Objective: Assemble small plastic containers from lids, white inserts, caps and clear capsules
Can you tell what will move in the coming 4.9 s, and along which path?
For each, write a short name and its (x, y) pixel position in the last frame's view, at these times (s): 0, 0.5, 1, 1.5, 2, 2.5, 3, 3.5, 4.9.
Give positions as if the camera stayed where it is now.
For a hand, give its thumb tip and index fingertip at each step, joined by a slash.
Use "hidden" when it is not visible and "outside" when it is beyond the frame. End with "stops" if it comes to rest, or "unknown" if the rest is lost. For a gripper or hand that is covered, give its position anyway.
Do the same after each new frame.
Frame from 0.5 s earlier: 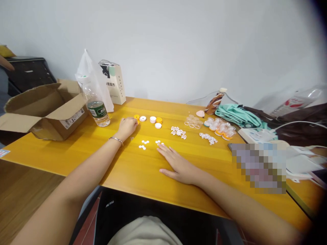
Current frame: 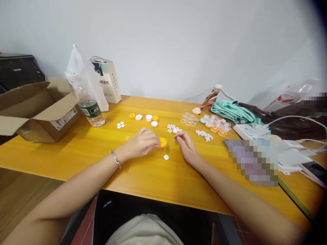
orange round lid: (162, 142) (167, 158) (163, 152) (162, 154) (159, 153) (159, 153) (161, 153) (161, 153) (162, 150)
small white disc with peg: (166, 157) (165, 154) (163, 152) (162, 154) (159, 153) (159, 153) hidden hidden hidden
left hand: (155, 143)/(158, 144) (164, 156)/(165, 158) (126, 129)/(126, 129) (129, 137)/(128, 137) (155, 145)/(155, 146) (159, 150)/(160, 152) (161, 151)/(162, 150) stops
right hand: (177, 138)/(175, 138) (168, 153)/(167, 150) (165, 156)/(163, 150) (165, 158)/(161, 151) (161, 158)/(158, 151) (161, 158)/(159, 152) (161, 157)/(160, 152) (161, 157)/(159, 152) (165, 153)/(162, 151)

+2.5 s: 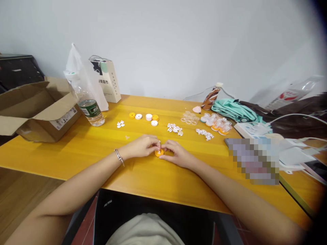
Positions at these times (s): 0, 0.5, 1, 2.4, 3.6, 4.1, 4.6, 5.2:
right hand: (161, 158)/(159, 151) (161, 156)/(160, 151) (161, 157)/(159, 151) (165, 152)/(162, 150) stops

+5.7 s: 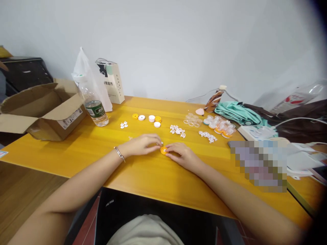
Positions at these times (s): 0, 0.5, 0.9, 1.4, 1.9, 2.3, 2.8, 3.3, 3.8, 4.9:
tiny white round insert: hidden (141, 141) (142, 141) (151, 146) (163, 151) stops
tiny white round insert: hidden (141, 146) (141, 146) (141, 146) (142, 146) (142, 146) hidden hidden hidden (166, 153)
left hand: (157, 146)/(161, 146) (142, 140)/(143, 139) (141, 140)/(143, 140) (161, 150)/(164, 151) (155, 144)/(158, 145) (141, 148)/(143, 144) (146, 142)/(147, 143) (166, 147)/(166, 144) (166, 155)/(165, 149) (162, 154)/(169, 149)
right hand: (168, 154)/(165, 153) (167, 155)/(165, 147) (167, 154)/(165, 147) (166, 154)/(164, 149) (166, 154)/(164, 148) (166, 155)/(164, 145) (172, 146)/(171, 142) (170, 148)/(167, 147) (170, 150)/(168, 150) (173, 148)/(169, 149)

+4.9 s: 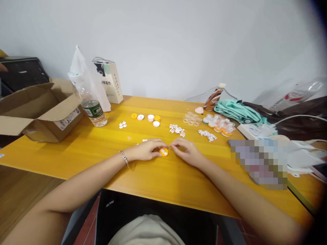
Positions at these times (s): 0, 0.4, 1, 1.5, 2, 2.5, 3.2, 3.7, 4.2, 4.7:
orange round lid: (164, 152) (164, 154) (166, 146) (169, 142) (173, 140) (172, 140) (170, 143) (169, 146) hidden hidden
white round cap: (156, 124) (156, 124) (156, 124) (158, 124) (161, 125) (164, 137) (166, 142) (166, 146) (164, 147) (165, 154)
tiny white round insert: (162, 151) (163, 155) (166, 148) (169, 144) (170, 141) (170, 141) hidden hidden hidden hidden
tiny white round insert: (166, 152) (165, 152) (166, 144) (170, 140) (173, 137) (172, 138) hidden hidden hidden hidden
left hand: (162, 154)/(169, 148) (161, 158)/(169, 148) (166, 151)/(167, 141) (156, 129)/(158, 127) (161, 127)/(159, 128) (162, 136)/(166, 131) (168, 146)/(168, 140) (168, 148)/(167, 144) (170, 152)/(168, 147) (168, 160)/(171, 153)
right hand: (173, 147)/(169, 149) (169, 157)/(167, 150) (169, 150)/(167, 142) (170, 146)/(169, 137) (172, 144)/(172, 134) (171, 145)/(173, 137) (168, 148)/(167, 139) (170, 150)/(167, 142) (166, 152)/(168, 145) (197, 130)/(197, 129)

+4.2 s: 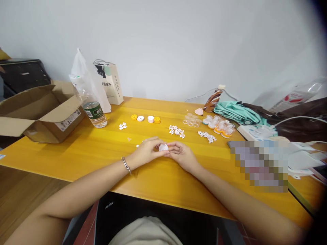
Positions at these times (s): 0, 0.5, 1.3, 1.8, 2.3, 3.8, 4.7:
white round cap: (163, 148) (165, 155) stops
white openwork insert: hidden hidden hidden hidden hidden (154, 146) (163, 145)
white openwork insert: hidden hidden (181, 138) (181, 137) hidden (167, 145) (166, 147)
left hand: (169, 153)/(167, 148) (167, 161)/(170, 154) (169, 154)/(171, 146) (170, 154)/(172, 147) (165, 148)/(168, 144) (154, 147)/(159, 146) (165, 149)/(165, 145)
right hand: (166, 153)/(167, 147) (197, 131)/(197, 130) (183, 135)/(181, 135) (183, 138)/(179, 131) (180, 145)/(173, 141) (169, 148)/(171, 148) (168, 149)/(169, 149)

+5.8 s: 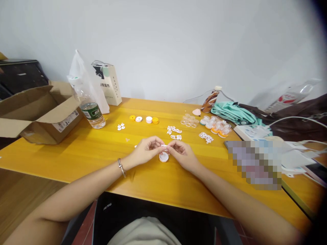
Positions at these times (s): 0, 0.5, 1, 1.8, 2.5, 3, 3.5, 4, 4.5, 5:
white openwork insert: (163, 146) (163, 146) (164, 148) (164, 148) (165, 145) (165, 144) (161, 141) (158, 139) (160, 139) (156, 136)
white openwork insert: (165, 146) (165, 146) (166, 149) (166, 149) (182, 130) (169, 139) (169, 138) (168, 140) (164, 146) (164, 146)
left hand: (165, 148)/(164, 146) (165, 147)/(164, 147) (166, 149)/(164, 148) (163, 151)/(166, 148) (162, 150)/(166, 146) (162, 149)/(165, 147) (162, 147)/(164, 147) (159, 138)/(159, 138) (161, 140)/(161, 135) (157, 137)/(153, 136)
right hand: (166, 147)/(167, 150) (166, 148)/(166, 150) (166, 152)/(167, 155) (168, 146)/(168, 144) (184, 130)/(185, 129) (171, 138)/(173, 137) (170, 138)/(172, 137) (169, 140)/(171, 139) (166, 146)/(166, 144) (166, 145)/(167, 144)

